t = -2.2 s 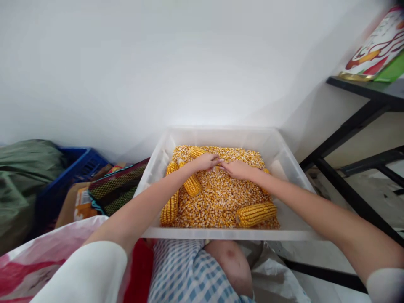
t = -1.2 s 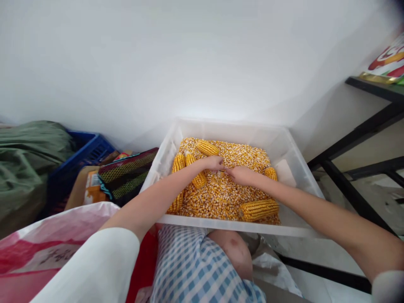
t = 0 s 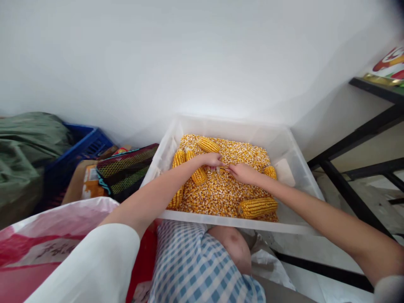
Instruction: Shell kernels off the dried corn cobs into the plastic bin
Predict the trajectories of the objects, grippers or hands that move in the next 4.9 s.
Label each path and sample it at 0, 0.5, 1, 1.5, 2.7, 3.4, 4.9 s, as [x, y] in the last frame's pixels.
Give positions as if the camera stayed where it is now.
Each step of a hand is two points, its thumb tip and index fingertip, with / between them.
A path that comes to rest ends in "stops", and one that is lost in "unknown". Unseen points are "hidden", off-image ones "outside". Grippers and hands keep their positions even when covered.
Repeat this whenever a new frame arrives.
green-handled screwdriver: [227, 167] [227, 171] [229, 171] [228, 171] [227, 175] stops
right hand: [228, 170]/[230, 172] [232, 178]/[226, 172] [231, 176]/[230, 176] [228, 174]/[229, 176] [228, 178]/[229, 179] [229, 181]/[230, 180] [231, 183]/[229, 182]

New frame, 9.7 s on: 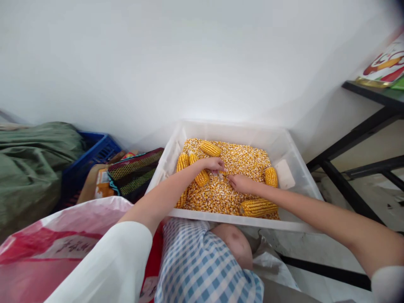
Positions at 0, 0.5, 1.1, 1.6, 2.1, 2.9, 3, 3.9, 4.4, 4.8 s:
small partly shelled corn cob: [222, 173] [221, 176] [220, 178] [234, 158] [246, 142] [244, 144] [245, 145] [243, 151] stops
green-handled screwdriver: [229, 178] [227, 181] [228, 182] [242, 155] [255, 142] [255, 142] [254, 141] [248, 149] [249, 148] [250, 145]
left hand: [228, 172]/[222, 171] [227, 174]/[222, 174] [222, 180]/[218, 176] [238, 153]/[232, 158] [252, 145]/[248, 143] [252, 146]/[248, 149] [251, 143]/[246, 151] [244, 148]/[243, 154] [246, 151]/[246, 151] [246, 145]/[246, 149]
right hand: [230, 181]/[230, 182] [231, 187]/[230, 189] [226, 186]/[230, 188] [238, 150]/[234, 153] [250, 134]/[249, 146] [247, 136]/[246, 147] [247, 137]/[246, 147] [242, 143]/[242, 152] [242, 142]/[245, 152] [244, 139]/[241, 148]

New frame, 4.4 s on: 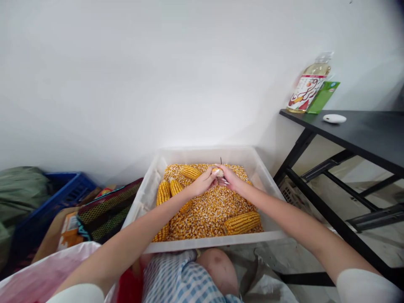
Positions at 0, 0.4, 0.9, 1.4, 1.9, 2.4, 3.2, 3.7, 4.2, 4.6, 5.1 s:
left hand: [218, 173]/[220, 173] [217, 169]/[219, 171] [218, 167]/[218, 170] [221, 170]/[220, 169] [219, 171]/[219, 169] [218, 168]/[219, 169] [220, 170]/[221, 168] [220, 168]/[220, 169] [220, 171]/[220, 171] [220, 168]/[218, 166] [212, 164]/[214, 170]
right hand: [216, 165]/[219, 173] [216, 162]/[216, 171] [216, 161]/[217, 168] [218, 160]/[219, 167] [219, 160]/[219, 169] [219, 160]/[218, 170] [220, 158]/[220, 167] [221, 158]/[220, 165] [219, 161]/[221, 168] [222, 159]/[220, 166] [216, 163]/[213, 167]

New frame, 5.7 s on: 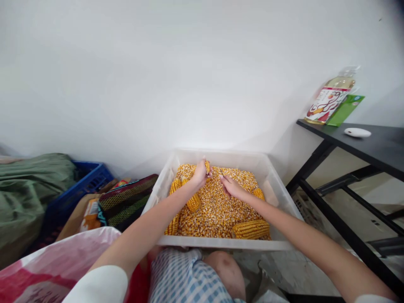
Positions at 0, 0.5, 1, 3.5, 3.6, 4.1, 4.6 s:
small partly shelled corn cob: [208, 167] [215, 170] [217, 175] [212, 173] [213, 173] [210, 175] [215, 174]
green-handled screwdriver: [224, 183] [220, 191] stops
left hand: [205, 155]/[210, 163] [214, 156]/[221, 169] [222, 163]/[222, 176] [212, 160]/[216, 173] [213, 160]/[216, 173] [213, 164]/[215, 173] [215, 165]/[217, 173]
right hand: [220, 178]/[221, 184] [224, 169]/[217, 169] [223, 174]/[220, 176] [213, 172]/[212, 173] stops

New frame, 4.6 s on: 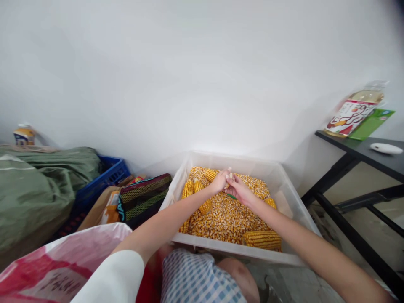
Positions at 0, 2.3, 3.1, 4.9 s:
right hand: [228, 177]/[226, 176] [228, 173]/[223, 173] [230, 177]/[228, 169] [237, 171]/[237, 179]

